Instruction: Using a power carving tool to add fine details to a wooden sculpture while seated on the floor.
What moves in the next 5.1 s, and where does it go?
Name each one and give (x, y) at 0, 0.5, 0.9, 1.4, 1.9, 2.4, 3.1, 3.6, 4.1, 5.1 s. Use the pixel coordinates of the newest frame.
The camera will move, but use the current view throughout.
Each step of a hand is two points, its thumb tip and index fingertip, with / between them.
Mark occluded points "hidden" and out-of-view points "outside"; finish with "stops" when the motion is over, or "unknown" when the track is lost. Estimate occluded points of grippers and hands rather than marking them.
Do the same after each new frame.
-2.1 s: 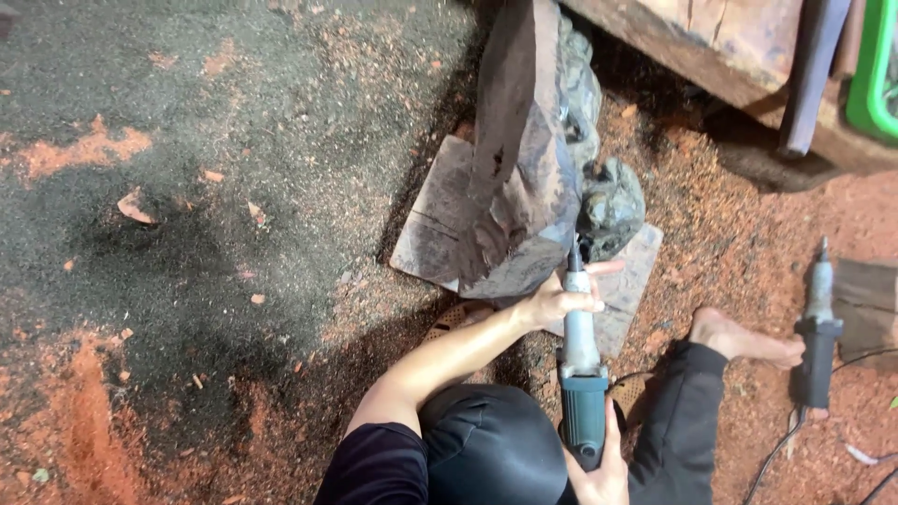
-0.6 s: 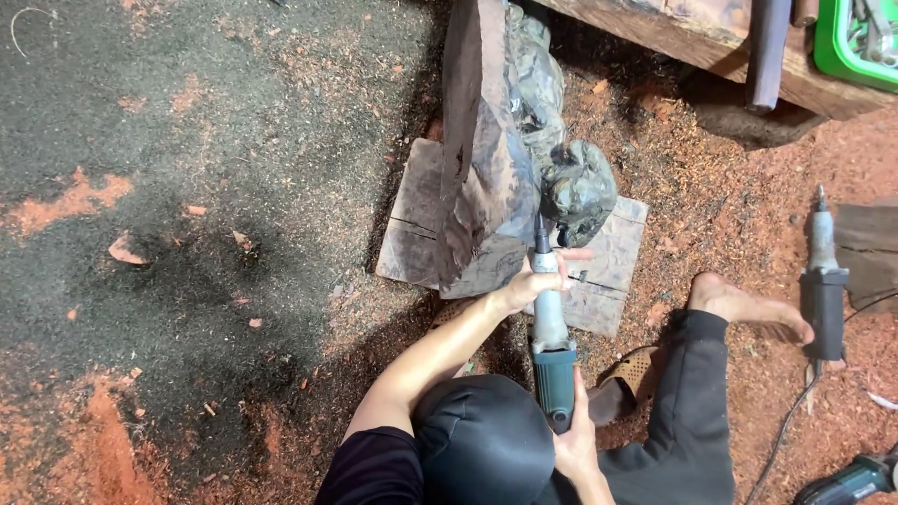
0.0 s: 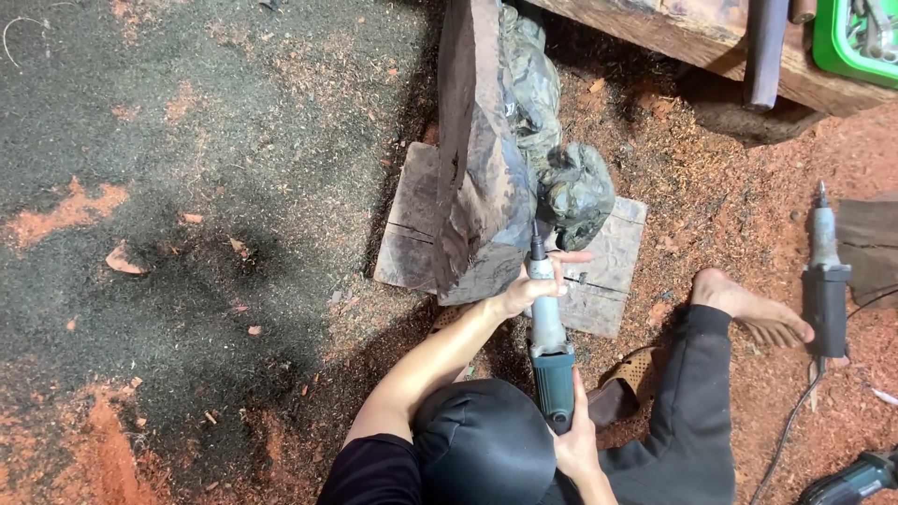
left hand: (562, 292)/(556, 288) (566, 288)/(560, 286) (559, 289)/(550, 290) (559, 289)/(550, 291) (555, 291)/(545, 291) (564, 283)/(580, 253) (557, 283)/(579, 254) (558, 279)/(579, 247) stops
right hand: (536, 422)/(579, 369) (531, 418)/(573, 370) (532, 418)/(572, 367) (530, 415)/(571, 367) (520, 415)/(562, 368) (525, 408)/(561, 366) (524, 406)/(558, 365) (530, 401)/(562, 359) (531, 398)/(564, 354) (538, 410)/(574, 356)

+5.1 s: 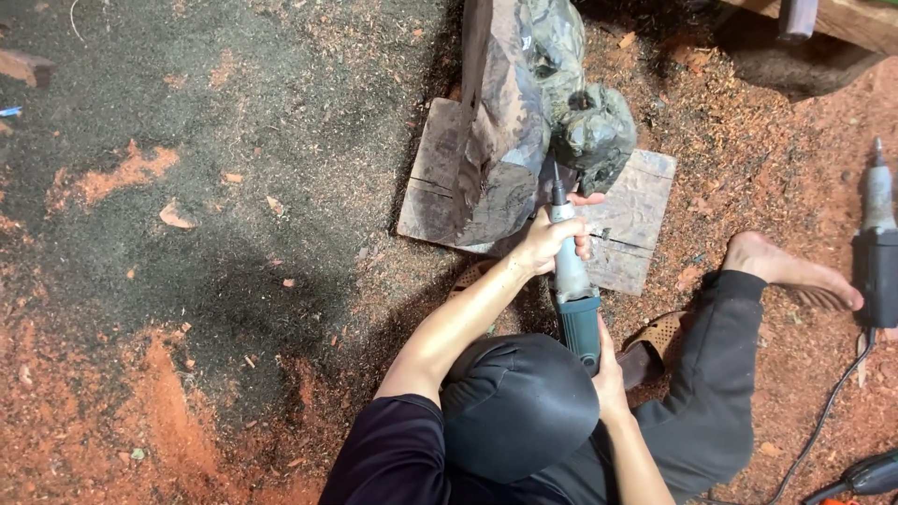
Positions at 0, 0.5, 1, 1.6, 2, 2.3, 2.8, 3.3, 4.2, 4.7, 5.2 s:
right hand: (562, 367)/(599, 315) (571, 394)/(596, 323) (554, 370)/(591, 313) (558, 369)/(594, 308) (561, 369)/(594, 308) (561, 369)/(594, 309) (563, 370)/(600, 309) (569, 366)/(604, 309) (576, 365)/(606, 299) (582, 366)/(611, 300) (590, 367)/(617, 300)

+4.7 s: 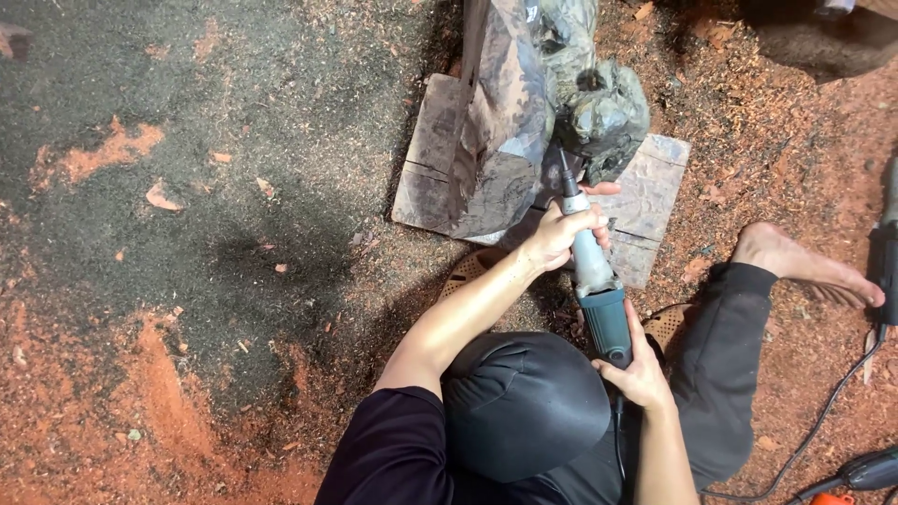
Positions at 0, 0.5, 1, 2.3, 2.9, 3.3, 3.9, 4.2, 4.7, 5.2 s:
left hand: (604, 220)/(614, 189) (610, 220)/(616, 189) (610, 219)/(618, 193) (608, 215)/(618, 185) (604, 216)/(619, 186) (599, 207)/(612, 188) (598, 210)/(611, 192) (597, 207)/(609, 194) (590, 209)/(604, 198) (589, 211)/(606, 204)
right hand: (589, 366)/(624, 299) (599, 366)/(631, 299) (592, 365)/(627, 298) (580, 361)/(626, 299) (586, 364)/(626, 298) (584, 359)/(621, 290) (590, 356)/(622, 285) (595, 355)/(626, 284) (603, 354)/(628, 282) (611, 360)/(628, 286)

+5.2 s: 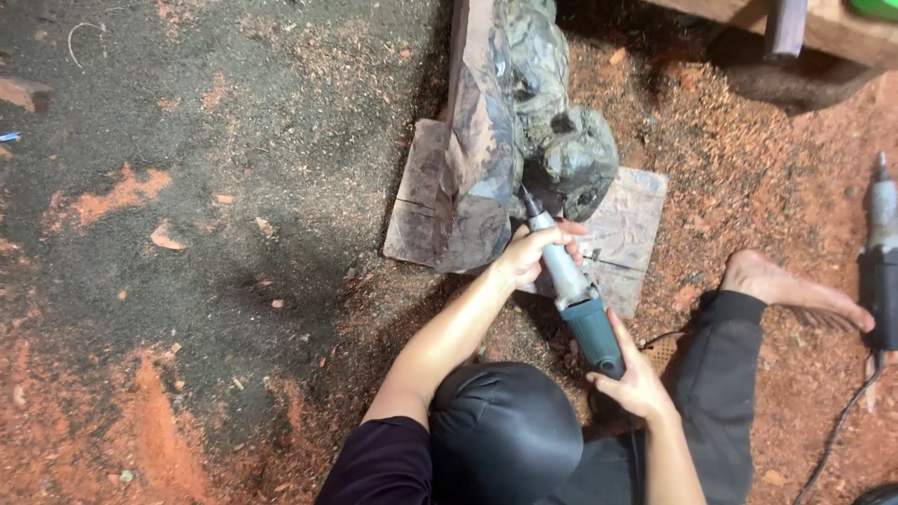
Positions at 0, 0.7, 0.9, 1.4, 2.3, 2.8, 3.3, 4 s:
teal and silver die grinder: (577, 293) (574, 297) (571, 297) (570, 298) (569, 299) (569, 303) (577, 303) (611, 310)
left hand: (567, 239)/(582, 231) (562, 246)/(579, 234) (561, 244)/(578, 234) (559, 246)/(580, 233) (563, 246)/(583, 232) (561, 250)/(583, 234) (573, 249)/(585, 233) (594, 249)/(596, 246)
right hand: (598, 384)/(610, 310) (596, 384)/(609, 313) (589, 386)/(605, 314) (588, 386)/(604, 315) (580, 387)/(605, 316) (583, 389)/(605, 320) (590, 390)/(612, 320) (640, 412)/(659, 332)

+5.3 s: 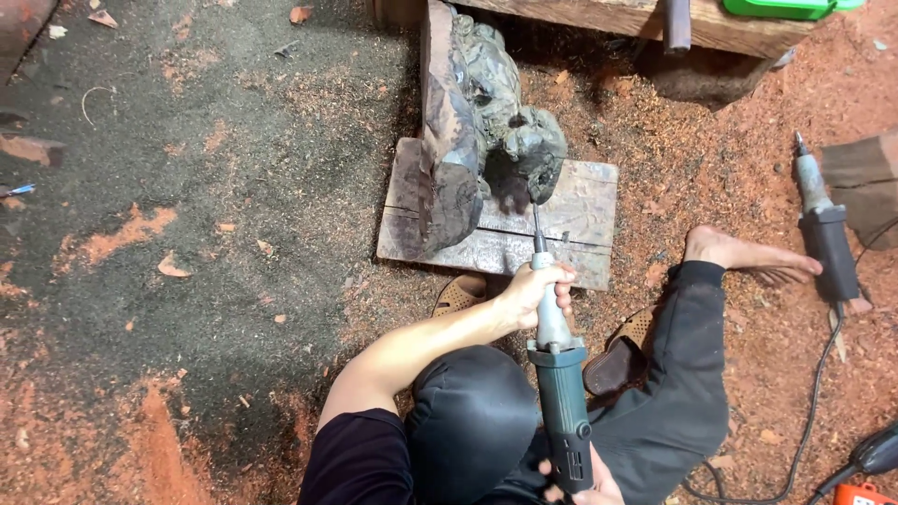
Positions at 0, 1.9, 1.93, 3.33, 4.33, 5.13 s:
teal and silver die grinder: (557, 351) (611, 255) (611, 255) (666, 286) (617, 308) (639, 354)
left hand: (567, 276)/(570, 272) (569, 190)/(569, 199) (570, 190)/(569, 199) (574, 194)/(591, 192) (607, 205)/(613, 210) (529, 301)/(539, 300)

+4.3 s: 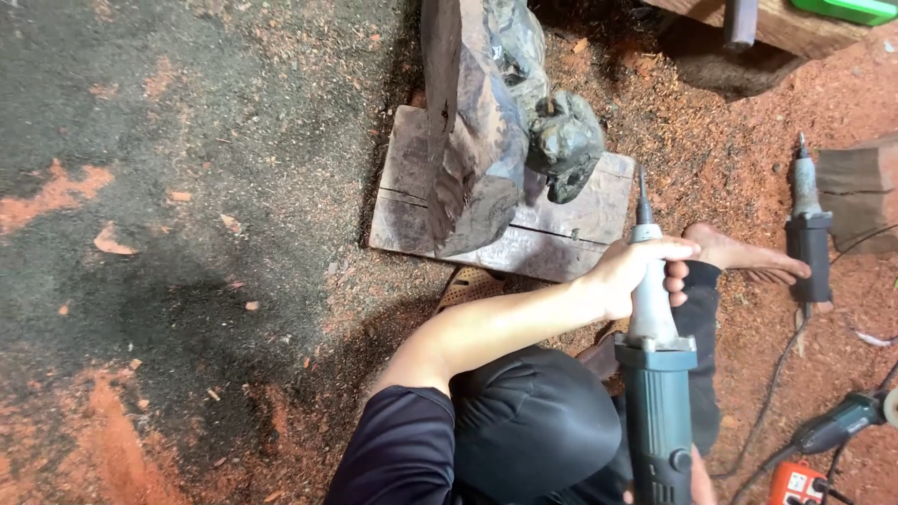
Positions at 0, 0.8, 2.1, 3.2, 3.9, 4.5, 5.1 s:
teal and silver die grinder: (655, 351) (692, 419) outside outside outside outside outside
left hand: (686, 251)/(689, 256) (570, 339)/(580, 339) (521, 341)/(571, 321) (519, 323)/(565, 293) (528, 319)/(574, 293) (502, 310)/(560, 282) (517, 312)/(551, 293)
right hand: (663, 476)/(668, 420) outside/(623, 447) outside outside outside outside outside

